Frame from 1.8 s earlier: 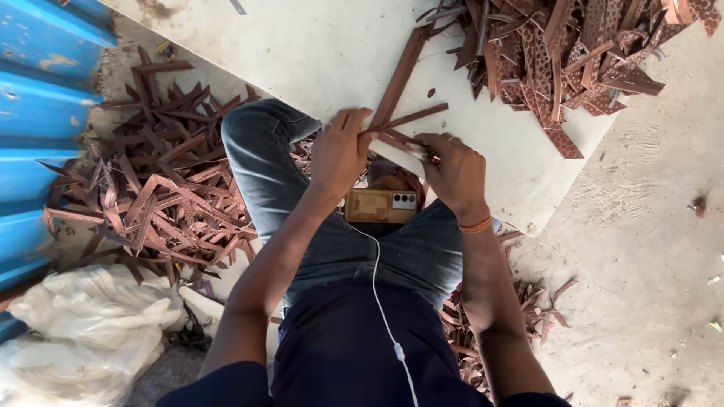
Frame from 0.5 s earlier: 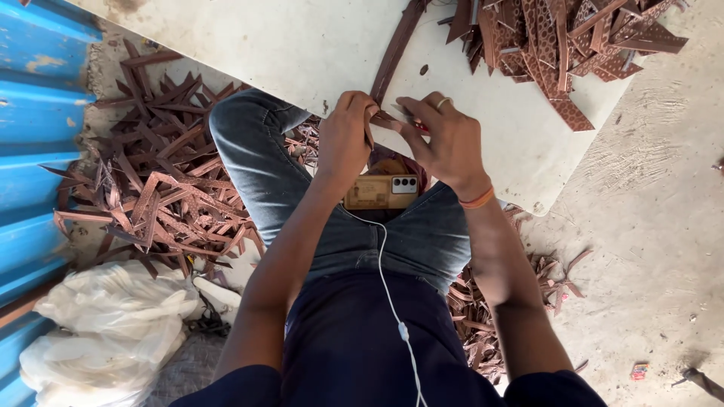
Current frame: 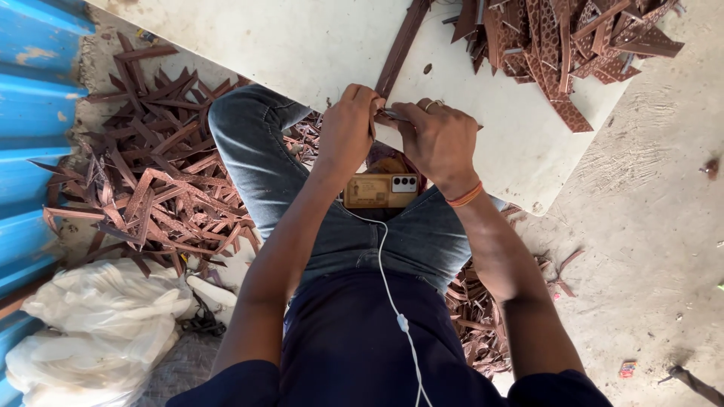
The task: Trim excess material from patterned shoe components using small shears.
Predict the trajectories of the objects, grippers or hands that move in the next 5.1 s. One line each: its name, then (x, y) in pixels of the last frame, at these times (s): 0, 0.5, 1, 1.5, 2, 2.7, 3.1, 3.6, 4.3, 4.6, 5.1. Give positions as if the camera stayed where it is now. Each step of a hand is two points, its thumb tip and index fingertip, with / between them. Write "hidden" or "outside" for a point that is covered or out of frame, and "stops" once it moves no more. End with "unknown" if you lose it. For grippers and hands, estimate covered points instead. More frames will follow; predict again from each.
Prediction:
left hand: (379, 103)/(374, 101) (369, 104)/(371, 102) (371, 103)/(372, 104) (371, 120)/(369, 117) (368, 110)/(369, 104) (359, 97)/(368, 101) (361, 101)/(368, 101) (353, 103)/(357, 106) (347, 96)/(356, 107) (348, 97)/(358, 107) (341, 92)/(352, 105)

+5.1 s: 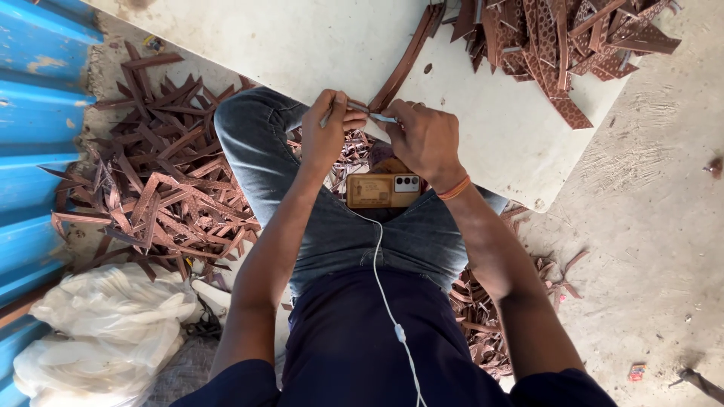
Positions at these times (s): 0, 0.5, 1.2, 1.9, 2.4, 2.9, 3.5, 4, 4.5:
small red-handled thread snips: (385, 118) (382, 114) (380, 114) (323, 188) (486, 130) (497, 124) (494, 116) (493, 122) (450, 126)
brown Y-shaped sandal strap: (385, 95) (384, 93) (381, 96) (281, 127) hidden hidden hidden hidden hidden
brown Y-shaped sandal strap: hidden hidden hidden hidden hidden hidden outside outside (390, 74)
left hand: (341, 93)/(352, 106) (351, 110)/(350, 109) (334, 102)/(347, 111) (291, 169)/(289, 161) (390, 91)/(388, 96) unknown
right hand: (384, 121)/(391, 116) (383, 117)/(389, 112) (381, 118)/(388, 115) (316, 180)/(310, 157) (460, 119)/(453, 115) (476, 112)/(466, 112) (473, 103)/(465, 105) (474, 109)/(465, 111) (447, 125)/(452, 108)

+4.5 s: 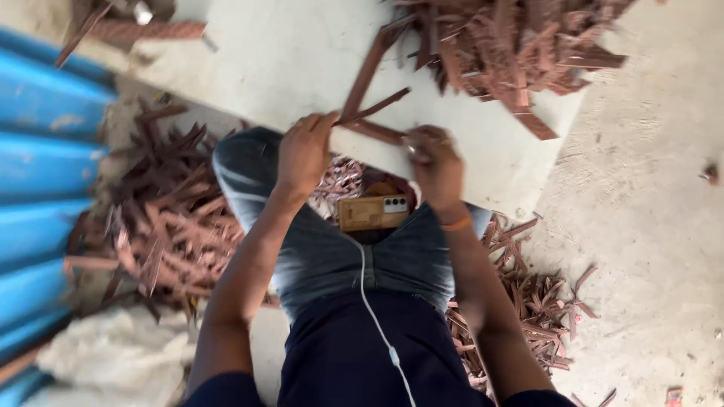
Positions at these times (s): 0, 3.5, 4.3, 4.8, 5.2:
small red-handled thread snips: (412, 148) (404, 125) (398, 114) (404, 132) (379, 135)
left hand: (326, 131)/(336, 118) (207, 27)/outside (350, 136)/(348, 121) (360, 126)/(361, 125) (358, 134)/(360, 126)
right hand: (410, 148)/(412, 133) (405, 128)/(397, 104) (383, 123)/(390, 113) (396, 130)/(399, 122) (375, 134)/(380, 119)

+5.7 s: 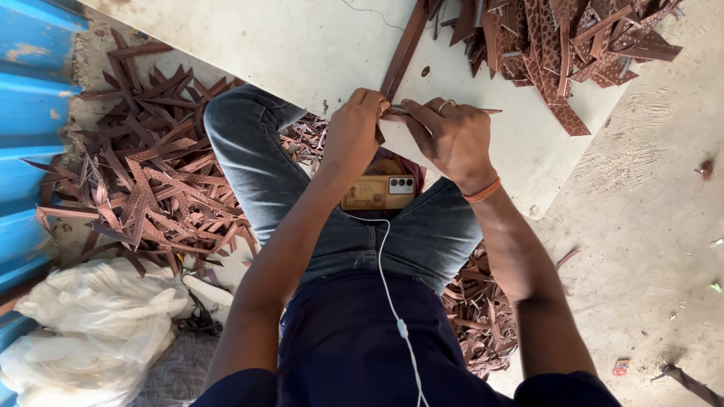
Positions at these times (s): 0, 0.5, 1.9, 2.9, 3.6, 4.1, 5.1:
left hand: (383, 107)/(381, 105) (386, 111)/(378, 109) (387, 132)/(386, 124) (373, 108)/(378, 107) (377, 138)/(381, 121) (372, 115)/(377, 108) (362, 126)/(367, 110)

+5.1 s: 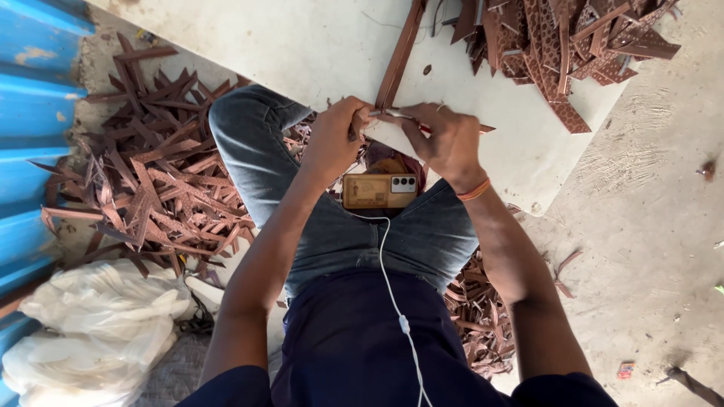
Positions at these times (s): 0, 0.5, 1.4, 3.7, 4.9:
small red-handled thread snips: (400, 115) (399, 118) (398, 120) (484, 129) (448, 132)
right hand: (399, 118)/(405, 114) (393, 118)/(398, 114) (389, 122)/(396, 116) (472, 113)/(455, 114) (434, 126)/(444, 109)

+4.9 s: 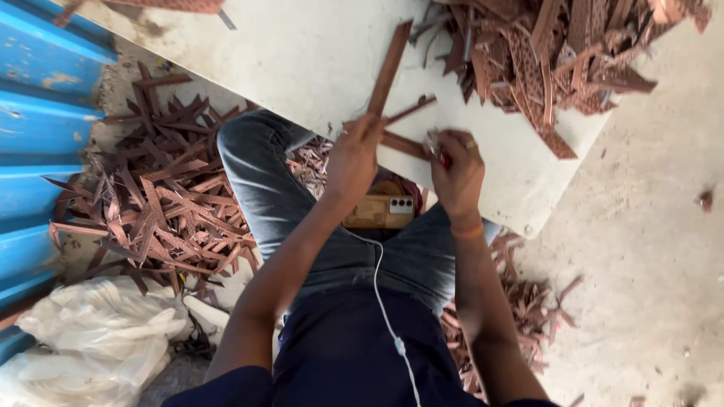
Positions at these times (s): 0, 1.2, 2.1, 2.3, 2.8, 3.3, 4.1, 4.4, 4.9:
small red-handled thread snips: (439, 153) (429, 144) (397, 136) (393, 133) (393, 136) (401, 138) (405, 142) (398, 142) (403, 148)
brown Y-shaped sandal strap: (378, 111) (385, 113) (390, 114) (385, 111) (387, 116) (385, 117) (393, 124) stops
right hand: (426, 147)/(435, 132) (407, 140)/(418, 122) (398, 138)/(401, 129) (395, 136)/(398, 133) (398, 139)/(399, 128) (402, 138)/(402, 128) (401, 142)/(408, 133) (397, 143)/(404, 145) (395, 147)/(404, 140)

